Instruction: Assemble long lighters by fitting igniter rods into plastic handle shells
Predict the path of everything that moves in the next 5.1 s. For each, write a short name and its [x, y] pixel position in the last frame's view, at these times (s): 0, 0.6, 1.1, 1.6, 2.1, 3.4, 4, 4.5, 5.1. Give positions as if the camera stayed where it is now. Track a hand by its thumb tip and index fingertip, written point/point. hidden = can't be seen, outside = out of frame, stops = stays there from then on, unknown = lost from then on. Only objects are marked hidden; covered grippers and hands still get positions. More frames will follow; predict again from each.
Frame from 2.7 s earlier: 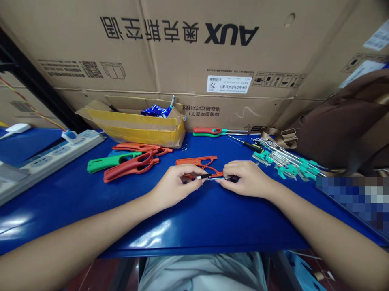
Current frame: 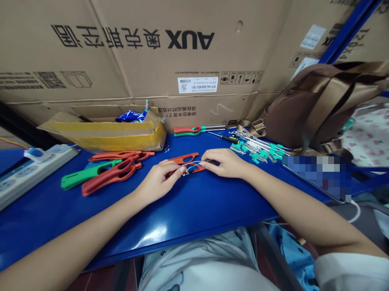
orange handle shell half: [188, 171] [186, 171] [185, 172] [185, 171] [185, 171] [188, 176] [182, 177] stops
metal igniter rod with teal tip and wires: [202, 163] [204, 161] [205, 164] [207, 165] [207, 166] [209, 172] [209, 173] [206, 172] [210, 173]
left hand: [186, 169]/[185, 176] [187, 167]/[184, 171] [181, 166]/[180, 169] [181, 167]/[183, 167] [181, 168]/[184, 167] [187, 178]/[191, 173] [185, 180]/[190, 173] [183, 180]/[190, 173] [180, 176]/[182, 176]
right hand: [201, 164]/[202, 167] [204, 165]/[202, 159] [206, 165]/[206, 166] [208, 166]/[204, 167] [209, 166]/[203, 168] [206, 174]/[210, 172] [200, 177]/[198, 176] [200, 176]/[199, 174] [202, 182]/[201, 182]

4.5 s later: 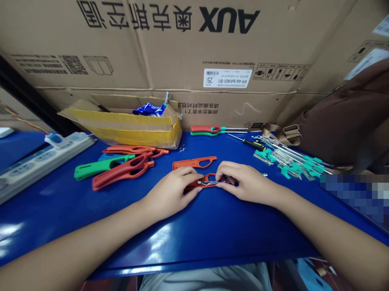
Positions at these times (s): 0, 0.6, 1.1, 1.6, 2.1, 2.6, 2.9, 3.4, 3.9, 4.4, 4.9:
metal igniter rod with teal tip and wires: [227, 181] [232, 183] [232, 184] [234, 188] [231, 188] hidden hidden hidden [242, 184] stops
left hand: [200, 188]/[208, 180] [196, 182]/[199, 182] [200, 184]/[199, 187] [203, 188]/[205, 188] [205, 196]/[208, 180] [206, 195]/[210, 180] [206, 196]/[209, 181] [207, 195]/[210, 182] [198, 187]/[204, 176] stops
right hand: [219, 184]/[218, 183] [221, 192]/[219, 193] [218, 188]/[211, 188] [214, 188]/[208, 185] [216, 187]/[209, 186] [218, 189]/[210, 188] [218, 190]/[211, 189] [216, 189]/[210, 188] [265, 148]/[260, 142] [262, 149]/[261, 144] [262, 150]/[263, 142]

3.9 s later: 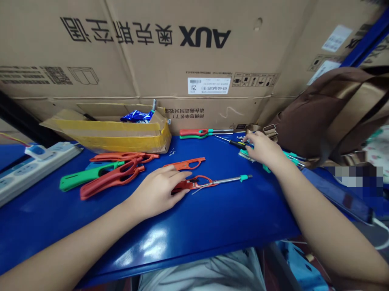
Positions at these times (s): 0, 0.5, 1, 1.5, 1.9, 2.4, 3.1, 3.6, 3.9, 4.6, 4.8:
teal plastic trigger: hidden hidden hidden [246, 140] [202, 175] [203, 174] [200, 180] [198, 180] [203, 179] [198, 182] [198, 182]
left hand: [187, 187]/[193, 176] [188, 188]/[194, 178] [188, 187]/[194, 178] [188, 185]/[194, 177] [198, 188]/[198, 180] [198, 190]/[199, 182] [194, 184]/[194, 187] [194, 184]/[194, 182] [191, 184]/[192, 180] [192, 184]/[193, 183] [191, 184]/[195, 182]
right hand: [247, 146]/[243, 142] [246, 148]/[245, 143] [246, 149]/[247, 141] [243, 143]/[241, 140] [204, 178]/[199, 175] [202, 179]/[199, 175] [204, 180]/[198, 179] [207, 181]/[207, 183] [211, 179]/[211, 182] [207, 184]/[207, 187] [207, 183]/[208, 186]

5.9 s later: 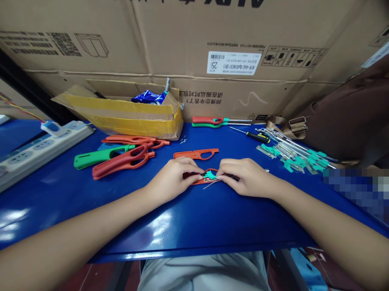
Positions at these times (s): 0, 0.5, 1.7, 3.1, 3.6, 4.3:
left hand: [201, 176]/[206, 174] [204, 188]/[212, 175] [201, 183]/[210, 178] [204, 183]/[209, 184] stops
right hand: [220, 177]/[219, 180] [219, 178]/[217, 183] [220, 184]/[218, 185] [225, 181]/[226, 183] [224, 182]/[226, 183] [229, 164]/[227, 164]

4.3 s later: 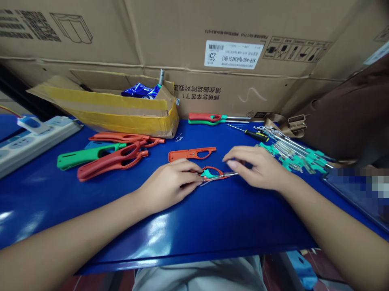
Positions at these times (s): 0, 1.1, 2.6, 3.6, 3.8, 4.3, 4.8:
orange handle shell half: [198, 175] [198, 177] [198, 182] [203, 183] stops
metal igniter rod with teal tip and wires: [235, 174] hidden [244, 175] hidden hidden hidden hidden
clear gas cartridge: hidden [214, 169] [196, 162] [204, 176] stops
left hand: [199, 183]/[205, 184] [197, 182]/[202, 167] [197, 167]/[202, 167] [204, 178]/[209, 182] [204, 179]/[209, 184] stops
right hand: [227, 164]/[224, 165] [219, 174]/[213, 171] [218, 183]/[215, 185] [215, 182]/[216, 181] stops

